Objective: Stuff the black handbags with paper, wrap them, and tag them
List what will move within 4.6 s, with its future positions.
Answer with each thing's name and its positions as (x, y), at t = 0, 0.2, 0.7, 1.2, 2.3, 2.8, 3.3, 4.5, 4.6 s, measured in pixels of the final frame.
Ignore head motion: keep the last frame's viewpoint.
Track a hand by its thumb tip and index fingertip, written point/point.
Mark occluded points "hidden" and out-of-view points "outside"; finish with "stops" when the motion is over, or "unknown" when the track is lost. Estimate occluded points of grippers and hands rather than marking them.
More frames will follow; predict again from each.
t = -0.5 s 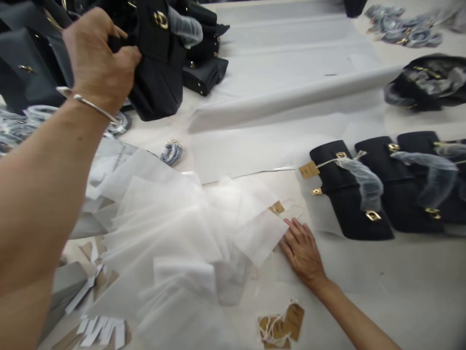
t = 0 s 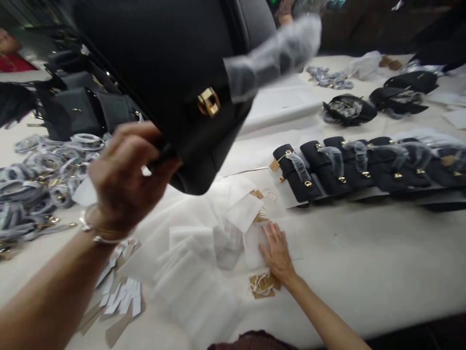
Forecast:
black handbag with open flap: (182, 78) (288, 209) (293, 263) (298, 252) (324, 258) stops
white foam wrapping sheet: (258, 245) (286, 256) hidden hidden hidden hidden hidden hidden hidden
left hand: (177, 160)/(165, 165) (247, 261)/(247, 273) (294, 285)/(286, 280) (271, 240)/(277, 237) (276, 265)/(271, 261) (286, 183)/(282, 179) (285, 175)/(280, 179) (281, 179)/(284, 178) (281, 180)/(284, 175)
right hand: (268, 242)/(268, 226) (312, 254)/(312, 243) (351, 305)/(347, 288) (341, 260)/(359, 250) (298, 178)/(309, 160) (300, 178)/(309, 167) stops

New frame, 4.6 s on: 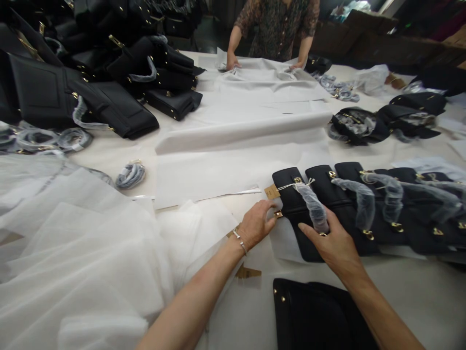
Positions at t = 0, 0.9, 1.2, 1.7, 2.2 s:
stuffed black handbag with tag: (302, 212) (306, 225) outside hidden outside
left hand: (275, 218)/(279, 211) (323, 252)/(315, 259) unknown
right hand: (302, 221)/(317, 204) (323, 233)/(318, 211) unknown

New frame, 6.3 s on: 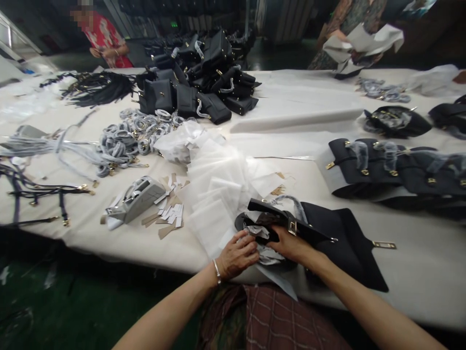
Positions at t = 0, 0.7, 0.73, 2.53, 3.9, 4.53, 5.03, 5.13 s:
stuffed black handbag with tag: (277, 233) (275, 231) (274, 231) (294, 201) (286, 233) (281, 228) (277, 214) (276, 215)
left hand: (256, 255)/(257, 255) (260, 250)/(260, 250) (260, 249)/(261, 249) (275, 196)/(276, 187) (277, 200)/(274, 206) (283, 202)/(278, 198) (263, 248)/(269, 224) (271, 236)/(272, 225)
right hand: (268, 243)/(263, 227) (275, 238)/(267, 229) (275, 237)/(267, 229) (347, 166)/(356, 166) (311, 243)/(305, 238) (328, 238)/(323, 213) (297, 210)/(286, 199) (297, 206)/(288, 197)

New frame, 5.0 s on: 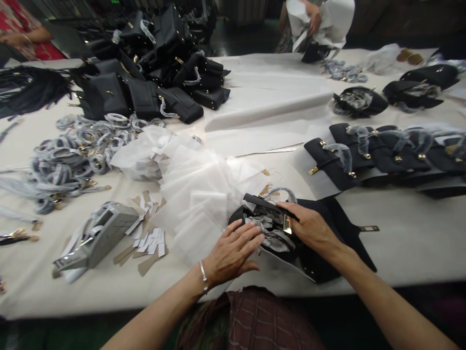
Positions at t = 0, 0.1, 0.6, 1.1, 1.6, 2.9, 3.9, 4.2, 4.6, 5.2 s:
left hand: (262, 271)/(263, 241) (267, 251)/(266, 238) (270, 215)/(268, 213) (270, 208)/(268, 210) (277, 228)/(270, 209) (285, 223)/(273, 225) (272, 240)/(265, 230) (271, 241)/(263, 228) (270, 241)/(263, 228) (269, 237)/(263, 227)
right hand: (289, 216)/(276, 204) (288, 211)/(277, 201) (283, 221)/(271, 211) (280, 219)/(272, 208) (279, 205)/(275, 201) (285, 225)/(279, 214) (275, 230)/(269, 228) (273, 230)/(268, 227) (269, 227)/(265, 229) (270, 228)/(268, 233)

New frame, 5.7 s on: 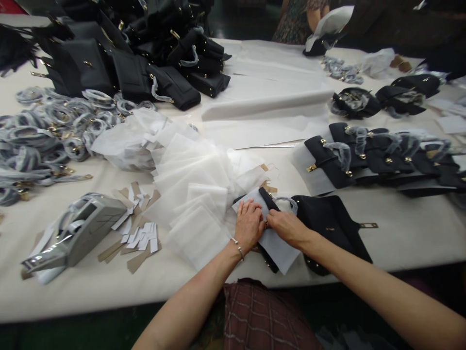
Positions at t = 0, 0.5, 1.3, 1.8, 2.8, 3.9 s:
stuffed black handbag with tag: (267, 227) (266, 227) (271, 227) (313, 168) (338, 139) (328, 134)
closed black handbag with wrapped handle: (329, 161) (329, 161) (329, 161) (329, 161) (358, 140) (349, 140)
left hand: (263, 221)/(263, 220) (262, 222)/(264, 218) (243, 228)/(242, 220) (327, 171)/(332, 179) (315, 122)/(324, 120) (324, 123)/(323, 125)
right hand: (269, 221)/(269, 224) (268, 221)/(270, 222) (291, 202)/(287, 203) (316, 200)/(312, 193) (361, 121)/(364, 131) (363, 134)/(358, 144)

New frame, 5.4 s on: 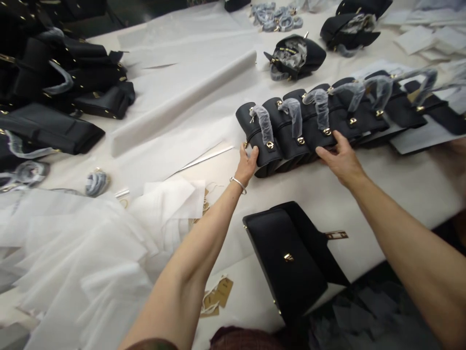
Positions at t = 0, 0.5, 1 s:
stuffed black handbag with tag: (258, 138) (248, 148) (248, 148)
closed black handbag with wrapped handle: (286, 131) (278, 142) (278, 142)
closed black handbag with wrapped handle: (315, 123) (307, 136) (307, 136)
brown paper tags with strings: (216, 296) (216, 296) (206, 313)
left hand: (255, 148)/(242, 144) (213, 285)/(222, 268) outside
right hand: (319, 147)/(334, 131) (292, 259)/(298, 239) unknown

